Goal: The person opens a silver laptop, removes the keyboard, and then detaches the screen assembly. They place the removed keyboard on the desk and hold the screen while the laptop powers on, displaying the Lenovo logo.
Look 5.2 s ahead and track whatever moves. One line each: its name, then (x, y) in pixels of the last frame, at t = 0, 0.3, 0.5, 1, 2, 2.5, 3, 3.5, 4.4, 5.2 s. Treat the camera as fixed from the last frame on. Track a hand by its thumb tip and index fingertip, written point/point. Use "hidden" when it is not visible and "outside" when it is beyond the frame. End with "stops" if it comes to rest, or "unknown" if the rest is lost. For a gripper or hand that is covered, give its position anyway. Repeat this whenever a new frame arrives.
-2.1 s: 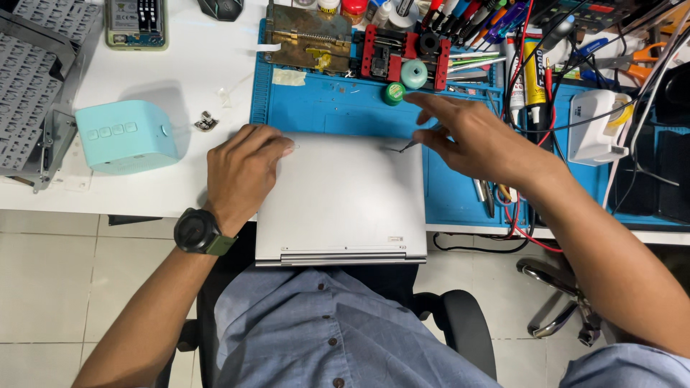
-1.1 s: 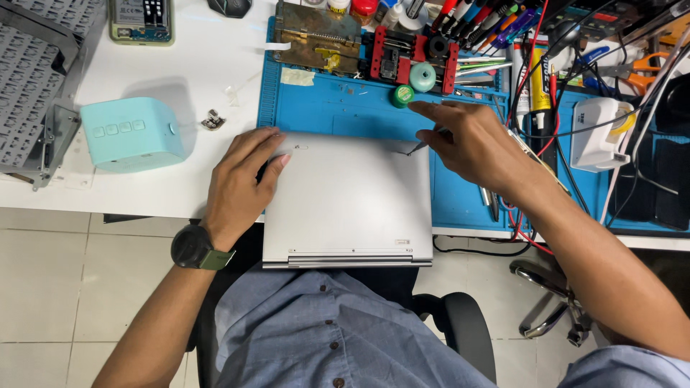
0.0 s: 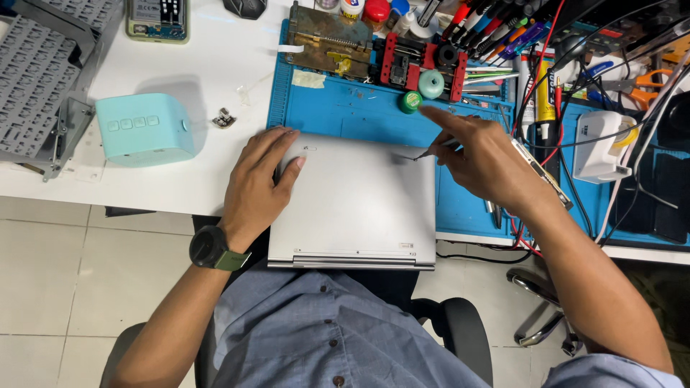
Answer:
red-capped precision screwdriver: (433, 149) (358, 138) (336, 126) (326, 133) (321, 135) (320, 134) (320, 129) (319, 131) (306, 136) (308, 137)
left hand: (302, 165)/(298, 140) (302, 166)/(298, 144) (302, 166)/(298, 147) (301, 165)/(298, 148) (299, 166)/(299, 153) (298, 166)/(299, 152) (299, 166)/(302, 156) (299, 165)/(298, 149) (307, 176)/(288, 140) (306, 176)/(288, 142)
right hand: (441, 158)/(424, 110) (364, 145)/(354, 92) (333, 134)/(322, 84) (328, 138)/(312, 95) (326, 141)/(305, 103) (321, 141)/(302, 105) (325, 134)/(306, 99) (321, 136)/(299, 101) (304, 131)/(284, 109) (312, 137)/(276, 93)

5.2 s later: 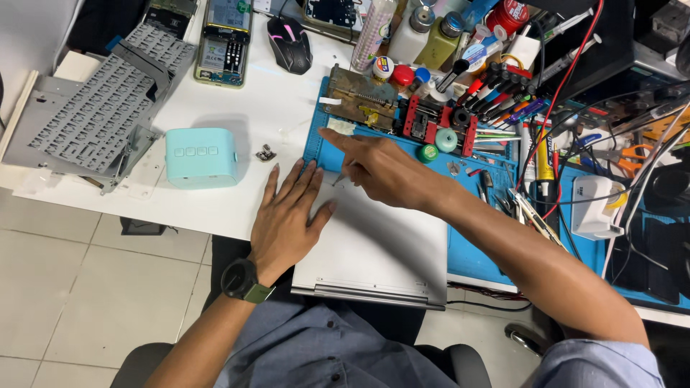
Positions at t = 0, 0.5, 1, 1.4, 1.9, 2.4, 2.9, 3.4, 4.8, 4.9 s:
silver laptop keyboard base: (372, 240) (372, 240) (374, 239) (376, 240) (379, 241) (382, 242) (458, 232) (445, 212) (438, 235) (440, 242)
red-capped precision screwdriver: (345, 175) (347, 172) (431, 180) (455, 199) (455, 199) (485, 239) (514, 278) (554, 297) (541, 279) (547, 290)
left hand: (336, 209)/(322, 177) (336, 210)/(323, 178) (339, 214)/(325, 178) (352, 228)/(328, 178) (316, 260)/(292, 241) (293, 271)/(316, 258) (469, 246)/(473, 233) (434, 97)/(417, 132) (389, 284)/(373, 202) (394, 300)/(381, 211)
right hand: (348, 176)/(322, 135) (346, 175)/(323, 131) (427, 184)/(415, 142) (465, 203)/(456, 168) (454, 204)/(446, 163) (482, 286)/(473, 265) (493, 279)/(479, 257) (535, 272)/(518, 270) (507, 282)/(506, 237) (511, 285)/(510, 242)

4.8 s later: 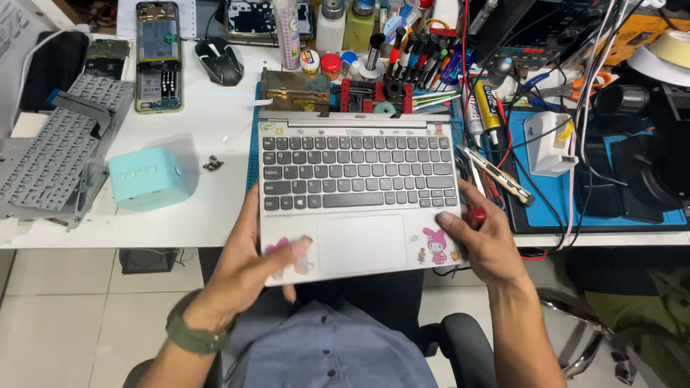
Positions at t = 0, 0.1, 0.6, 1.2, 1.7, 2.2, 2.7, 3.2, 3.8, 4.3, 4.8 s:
silver laptop keyboard base: (360, 196) (362, 202) (375, 188) (346, 205) (341, 201) (368, 247) (347, 197) (350, 203) (337, 213) stops
red-capped precision screwdriver: (477, 218) (485, 227) (482, 227) (469, 227) (463, 226) (469, 228) (475, 231) (479, 229) (472, 187) (456, 184) (456, 184)
left hand: (305, 247)/(285, 178) (307, 260)/(290, 184) (302, 257)/(295, 202) (285, 242)/(274, 201) (279, 240)/(269, 209) (271, 251)/(273, 230) (282, 237)/(281, 205) (288, 240)/(284, 208) (299, 241)/(284, 214) (290, 230)/(254, 204) (259, 245)/(256, 227)
right hand: (442, 227)/(441, 187) (447, 229)/(446, 192) (445, 231)/(451, 197) (421, 238)/(421, 207) (422, 239)/(424, 209) (440, 240)/(436, 222) (431, 232)/(450, 243) (432, 230)/(441, 232) (465, 201)/(465, 178) (369, 158)/(368, 155) (320, 148)/(330, 147)

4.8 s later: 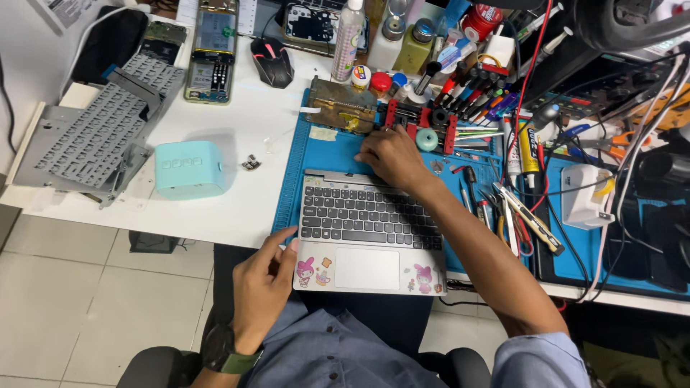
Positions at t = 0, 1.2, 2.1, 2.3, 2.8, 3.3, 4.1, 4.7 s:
teal cube speaker: (189, 169) (189, 169) (189, 169) (189, 169) (184, 171) (194, 123) (214, 121) (214, 121)
gray spare keyboard with metal backing plate: (99, 129) (99, 129) (99, 129) (99, 129) (99, 129) (99, 129) (99, 137) (77, 133)
left hand: (294, 255)/(294, 236) (271, 209)/(267, 188) (297, 187)/(305, 158) (304, 252)/(301, 231) (184, 325)/(192, 337) (179, 259)/(191, 265) (219, 233)/(213, 244) (39, 201)/(13, 186)
right hand: (359, 163)/(369, 164) (348, 149)/(361, 149) (341, 170)/(343, 170) (306, 239)/(306, 238) (191, 205)/(170, 125) (168, 145)/(155, 85) (87, 209)/(70, 163) (107, 256)/(78, 204)

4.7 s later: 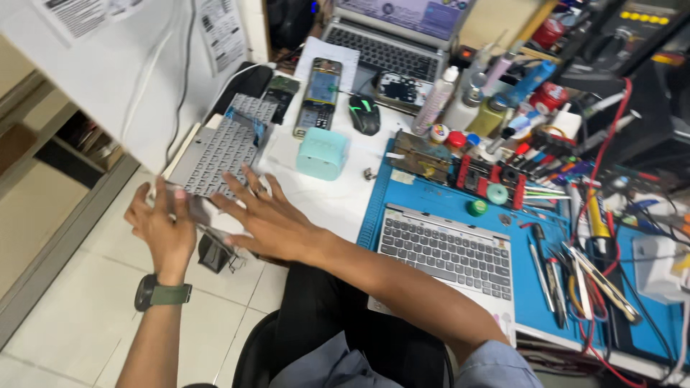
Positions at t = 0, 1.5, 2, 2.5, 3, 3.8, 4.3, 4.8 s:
silver laptop keyboard base: (444, 269) (444, 269) (444, 270) (440, 282) stops
black tablet screen: hidden hidden hidden hidden (540, 240) (472, 248) (489, 175) (485, 195)
left hand: (183, 199)/(164, 185) (322, 301)/(314, 287) (395, 301)/(393, 287) (388, 311)/(389, 299) (398, 239)/(417, 232) (379, 205)/(400, 216) (415, 162)/(416, 151) (421, 178)/(428, 165)
right hand: (230, 250)/(219, 204) outside unknown

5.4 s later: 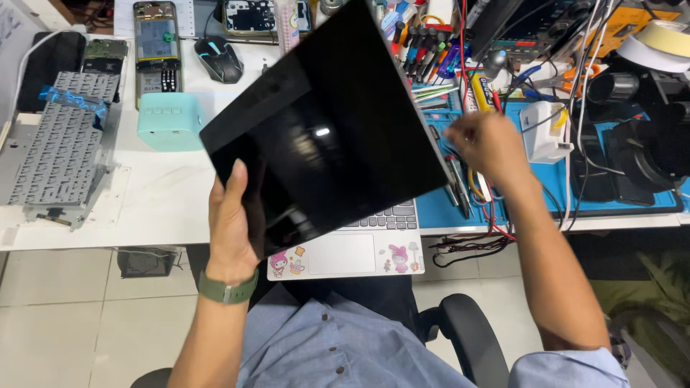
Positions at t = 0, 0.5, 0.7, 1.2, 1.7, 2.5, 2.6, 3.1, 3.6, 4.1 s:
black tablet screen: (321, 140) (231, 175) (243, 207) (243, 211) (243, 204) stops
small black brush: (453, 162) (462, 122) (392, 43) outside (346, 64) (360, 160) (364, 160) (354, 163) (359, 162) (368, 156)
left hand: (243, 166)/(247, 150) (212, 240)/(224, 226) (226, 261)/(236, 258) (223, 268)/(227, 262) (222, 265)/(230, 262) stops
right hand: (450, 135)/(454, 130) (466, 151)/(470, 139) (420, 72)/(413, 59) (371, 7)/(365, 14) (380, 10)/outside (374, 164)/(372, 160) (378, 165)/(377, 161) (370, 166)/(369, 162) (373, 165)/(373, 160) (377, 160)/(377, 156)

